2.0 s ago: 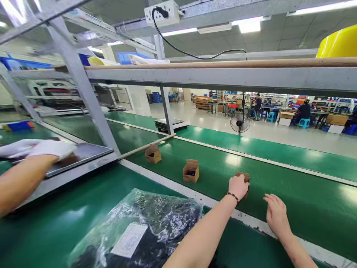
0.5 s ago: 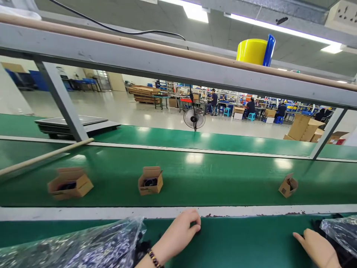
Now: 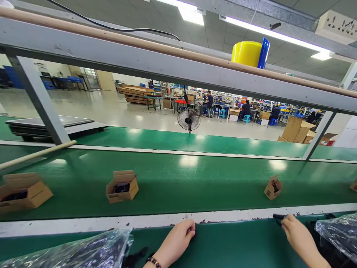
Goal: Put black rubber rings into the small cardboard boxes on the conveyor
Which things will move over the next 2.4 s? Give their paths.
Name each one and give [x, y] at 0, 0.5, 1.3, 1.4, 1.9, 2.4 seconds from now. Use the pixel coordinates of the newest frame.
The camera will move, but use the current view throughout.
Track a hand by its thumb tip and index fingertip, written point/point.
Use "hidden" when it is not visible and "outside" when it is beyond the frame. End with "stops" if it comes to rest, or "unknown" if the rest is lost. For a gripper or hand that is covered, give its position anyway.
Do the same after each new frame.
black rubber ring: [278, 218] [262, 180] [245, 188] [243, 188] [229, 189] [219, 191]
left hand: [190, 232]/[192, 235] [190, 229]/[190, 233] [192, 231]/[191, 234] [194, 224]/[193, 228] [226, 184]/[228, 187] [212, 193]/[217, 190]
right hand: [285, 222]/[283, 227] [266, 184]/[262, 185] [251, 197]/[243, 190] [250, 197]/[241, 189] [233, 196]/[228, 195] [226, 201]/[221, 192]

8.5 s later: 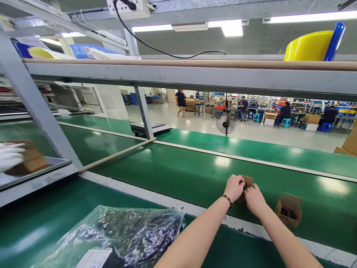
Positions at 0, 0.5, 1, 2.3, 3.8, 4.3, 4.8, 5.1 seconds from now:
black rubber ring: hidden hidden hidden hidden hidden hidden [273, 239] [234, 192]
left hand: [242, 184]/[244, 185] [229, 198]/[229, 197] [222, 213]/[219, 210] [243, 195]/[243, 198] outside [208, 241]/[210, 248] [222, 191]/[228, 187] [222, 192]/[228, 187]
right hand: [247, 195]/[244, 195] [238, 195]/[237, 197] [236, 209]/[230, 200] [297, 247]/[288, 239] unknown

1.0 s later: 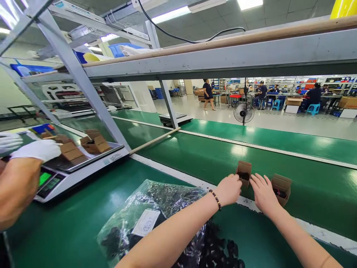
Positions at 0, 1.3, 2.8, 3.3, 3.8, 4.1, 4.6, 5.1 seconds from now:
black rubber ring: hidden hidden hidden hidden [295, 222] [254, 177] [243, 170] [232, 168]
left hand: [242, 194]/[240, 191] [262, 180]/[263, 183] [225, 235]/[226, 241] [231, 214]/[233, 220] [242, 175]/[247, 171] [241, 175]/[247, 172] [238, 178]/[237, 172] [225, 169]/[225, 165]
right hand: [256, 191]/[249, 183] [322, 234]/[310, 225] unknown

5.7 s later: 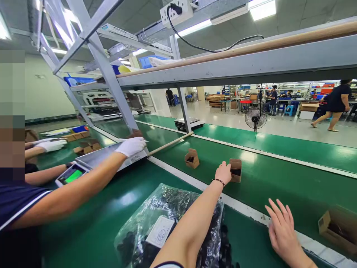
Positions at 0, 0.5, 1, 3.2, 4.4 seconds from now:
left hand: [231, 171]/[231, 166] [221, 229]/[225, 231] [220, 228]/[226, 231] unknown
right hand: [272, 224]/[264, 208] outside/[327, 260] outside outside [258, 199]/[250, 185]

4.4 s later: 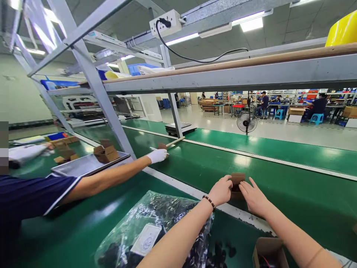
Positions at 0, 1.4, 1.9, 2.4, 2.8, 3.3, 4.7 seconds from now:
black rubber ring: hidden hidden hidden [321, 255] [261, 189] [249, 186] hidden
left hand: [228, 190]/[233, 190] [231, 214]/[232, 221] [232, 211]/[231, 216] [274, 189]/[275, 192] [242, 196]/[248, 191] [228, 252]/[224, 246] [242, 244]/[246, 250]

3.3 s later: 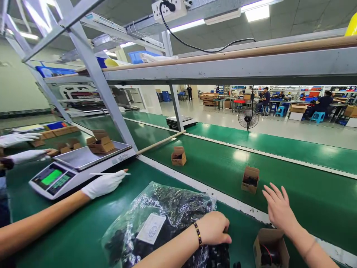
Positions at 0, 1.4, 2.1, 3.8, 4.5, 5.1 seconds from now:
small open cardboard box: [271, 250] hidden [284, 242] [253, 168] stops
small black plastic part: hidden hidden hidden hidden [241, 223] [283, 187]
left hand: [230, 241]/[226, 236] [246, 234]/[250, 240] [263, 242]/[269, 246] unknown

